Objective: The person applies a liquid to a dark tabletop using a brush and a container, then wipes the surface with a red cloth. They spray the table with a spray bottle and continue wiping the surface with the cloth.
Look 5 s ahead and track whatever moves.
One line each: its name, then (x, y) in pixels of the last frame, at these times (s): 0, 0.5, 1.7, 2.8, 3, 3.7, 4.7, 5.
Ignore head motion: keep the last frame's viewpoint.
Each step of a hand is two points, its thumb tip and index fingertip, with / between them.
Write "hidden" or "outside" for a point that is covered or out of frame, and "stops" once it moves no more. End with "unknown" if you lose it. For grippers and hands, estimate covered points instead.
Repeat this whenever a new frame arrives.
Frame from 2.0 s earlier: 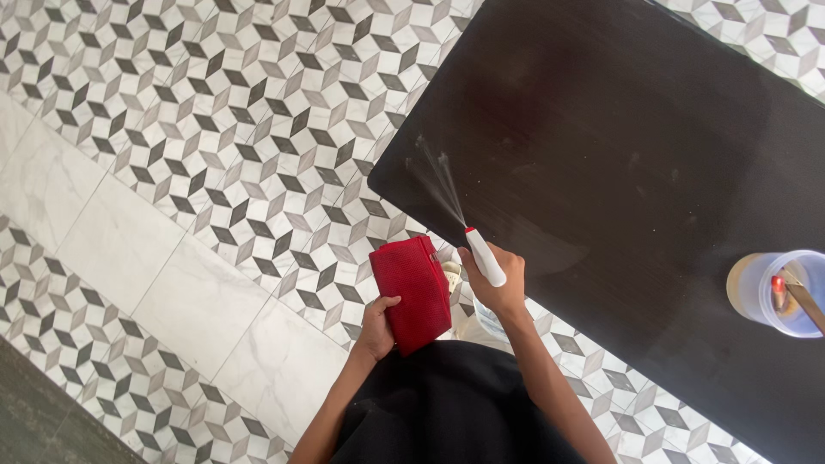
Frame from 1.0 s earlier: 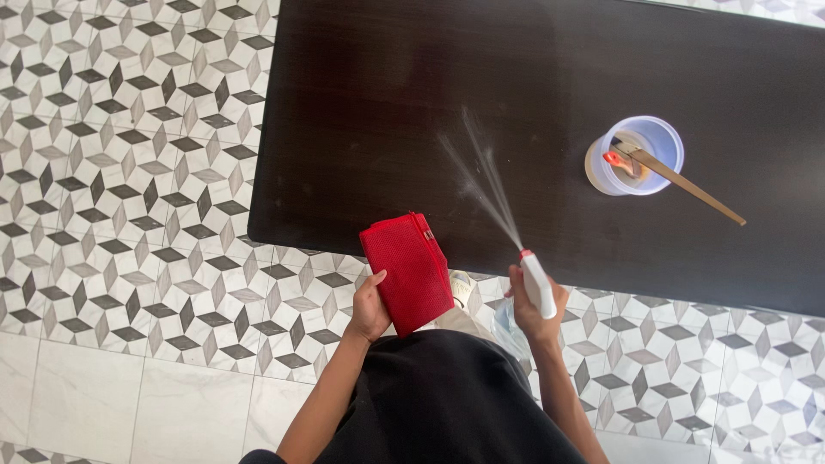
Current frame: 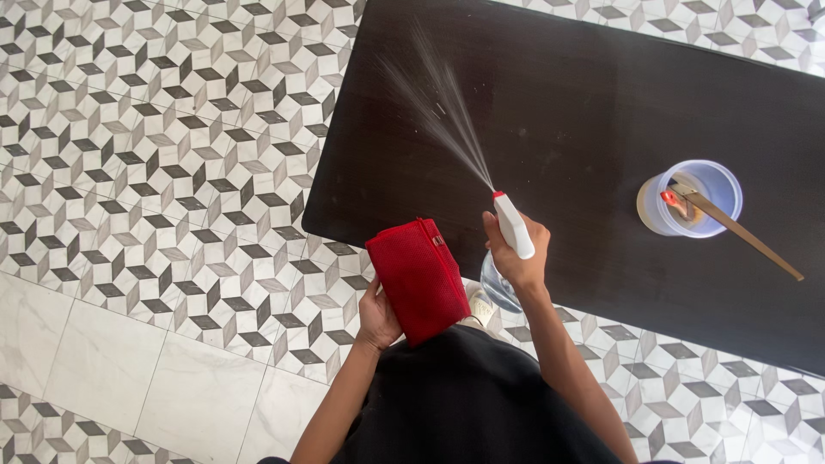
folded red cloth: (418, 280) (435, 267) (465, 261) (458, 237) (463, 233) (490, 264) (484, 271) (472, 269)
clear spray bottle with white and red trigger head: (507, 255) (562, 325) (543, 351) (519, 366) (539, 378) (640, 417) (686, 414) (686, 414)
left hand: (377, 272)/(410, 261) (398, 259)/(431, 255) (428, 248)/(465, 253) (420, 226)/(451, 231) (421, 224)/(451, 228) (445, 247)/(480, 245) (507, 327)/(517, 281) (477, 287)/(471, 254)
right hand: (485, 214)/(489, 223) (540, 282)/(543, 287) (507, 308)/(512, 307) (485, 342)/(495, 348) (501, 351)/(510, 357) (603, 358)/(622, 337) (544, 387)/(570, 377) (505, 325)/(506, 306)

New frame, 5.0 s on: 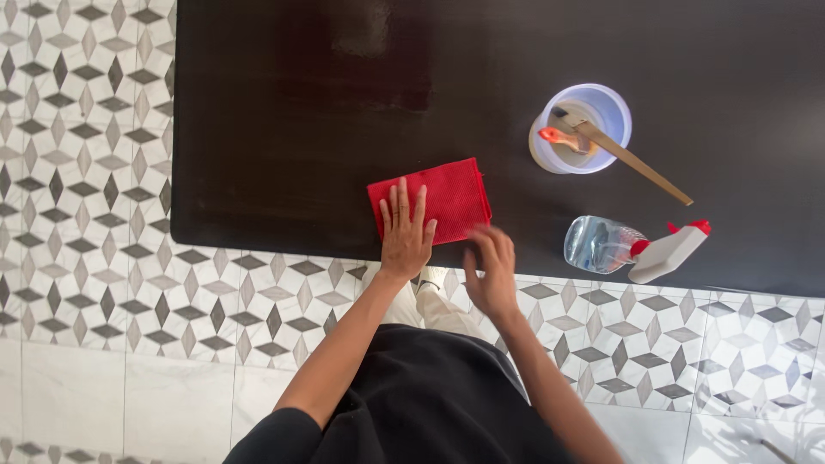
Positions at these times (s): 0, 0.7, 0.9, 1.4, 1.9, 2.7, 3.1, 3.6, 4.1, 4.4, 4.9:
folded red cloth: (431, 204) (462, 207) (487, 216) (454, 280) (383, 248) (452, 272) (362, 274) (433, 233) (378, 276) (356, 235) (406, 261)
left hand: (438, 222)/(426, 189) (455, 212)/(453, 180) (481, 217)/(482, 188) (445, 282)/(442, 249) (383, 249)/(363, 220) (447, 281)/(439, 246) (361, 279)/(345, 248) (435, 245)/(426, 208) (376, 292)/(366, 256) (356, 245)/(340, 210) (403, 279)/(395, 242)
right hand: (470, 255)/(468, 235) (453, 206)/(463, 168) (483, 217)/(490, 180) (440, 282)/(454, 247) (368, 252)/(370, 215) (438, 280)/(451, 242) (346, 282)/(355, 243) (425, 248)/(438, 210) (359, 305)/(375, 257) (340, 255)/(350, 211) (392, 285)/(407, 243)

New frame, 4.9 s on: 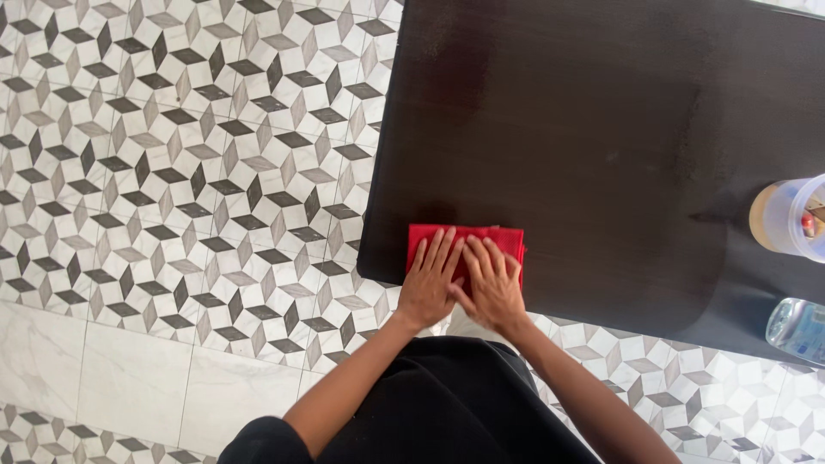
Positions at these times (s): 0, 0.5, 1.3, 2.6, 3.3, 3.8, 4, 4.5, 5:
folded red cloth: (465, 260) (450, 238) (442, 273) (439, 272) (370, 209) (424, 223) (392, 244) (358, 176) (429, 165)
left hand: (461, 279)/(456, 240) (443, 241)/(436, 206) (437, 283)/(424, 245) (432, 287)/(424, 249) (369, 215)/(346, 178) (417, 237)/(407, 197) (387, 254)/(374, 214) (357, 186)/(335, 143) (430, 178)/(417, 129)
right hand: (449, 285)/(468, 242) (440, 234)/(447, 204) (419, 290)/(434, 244) (416, 292)/(436, 249) (349, 220)/(356, 177) (409, 237)/(420, 196) (370, 259)/(386, 214) (349, 185)/(348, 143) (424, 177)/(429, 132)

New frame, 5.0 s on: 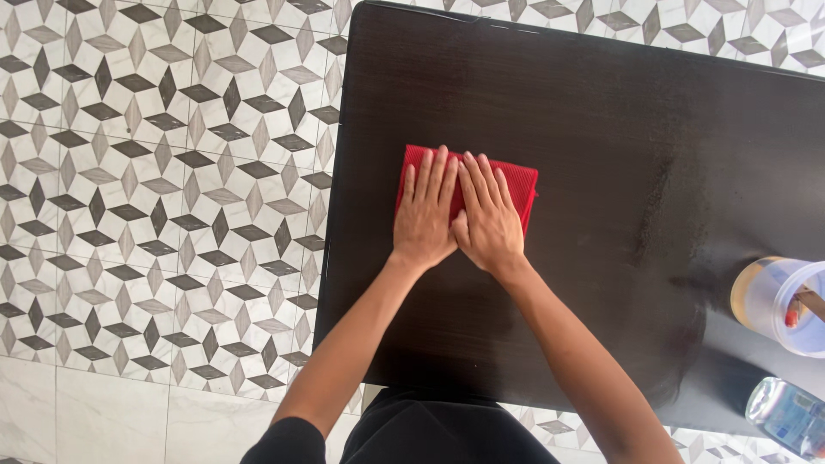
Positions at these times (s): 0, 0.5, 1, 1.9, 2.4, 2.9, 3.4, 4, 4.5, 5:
folded red cloth: (465, 196) (431, 276) (422, 165) (418, 248) (405, 143) (413, 53) (499, 55) (541, 213) (450, 300) (397, 207)
left hand: (465, 209)/(450, 158) (423, 286)/(408, 241) (418, 174)/(401, 126) (414, 262)/(393, 216) (399, 154)/(382, 105) (409, 71)/(391, 9) (496, 73)/(485, 14) (540, 231)/(530, 181) (435, 312)/(430, 266) (393, 220)/(373, 175)
right hand: (461, 211)/(466, 162) (419, 288)/(421, 239) (412, 173)/(416, 125) (402, 267)/(408, 213) (390, 154)/(393, 101) (401, 65)/(406, 6) (487, 71)/(501, 14) (521, 233)/(545, 184) (432, 317)/(446, 264) (384, 225)/(388, 169)

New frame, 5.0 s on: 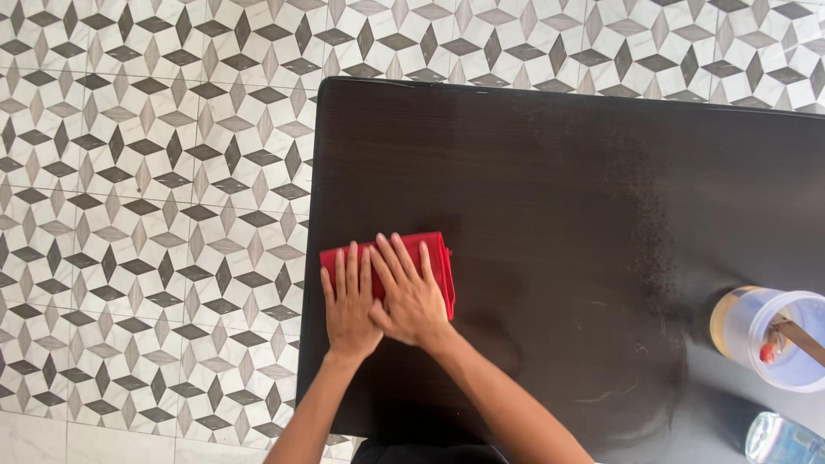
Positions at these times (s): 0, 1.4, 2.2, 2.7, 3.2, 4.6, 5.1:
folded red cloth: (388, 282) (480, 325) (431, 258) (429, 174) (455, 127) (540, 273) (441, 302)
left hand: (385, 293)/(363, 251) (476, 342)/(463, 295) (428, 261)/(406, 223) (432, 189)/(400, 148) (464, 141)/(432, 96) (542, 287)/(529, 239) (438, 315)/(413, 272)
right hand: (375, 303)/(377, 247) (472, 345)/(479, 295) (418, 267)/(421, 220) (421, 191)/(415, 141) (451, 142)/(448, 91) (533, 289)/(542, 241) (428, 318)/(426, 271)

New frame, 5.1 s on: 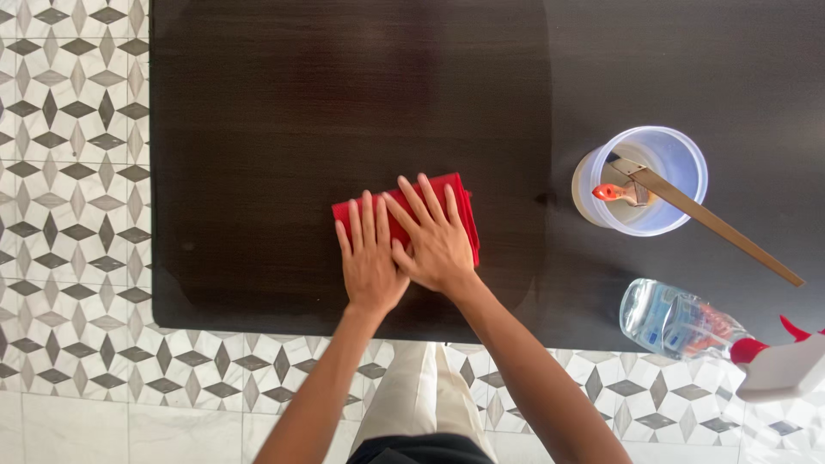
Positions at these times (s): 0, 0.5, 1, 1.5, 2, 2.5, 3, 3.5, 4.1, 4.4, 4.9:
folded red cloth: (407, 229) (475, 182) (448, 326) (427, 276) (385, 348) (453, 292) (361, 351) (357, 287) (355, 322) (375, 290) (477, 342)
left hand: (405, 245)/(377, 200) (480, 196)/(460, 144) (446, 334)/(432, 293) (425, 289)/(409, 245) (384, 359)/(361, 316) (446, 308)/(440, 260) (352, 364)/(335, 323) (360, 301)/(332, 257) (356, 334)/(329, 299) (379, 301)/(351, 262) (469, 359)/(460, 310)
right hand: (393, 246)/(389, 196) (471, 195)/(478, 144) (435, 339)/(447, 289) (423, 287)/(425, 242) (368, 359)/(374, 312) (441, 310)/(451, 265) (343, 371)/(344, 325) (350, 303)/(344, 260) (346, 338)/(338, 298) (368, 306)/(361, 265) (469, 359)/(473, 316)

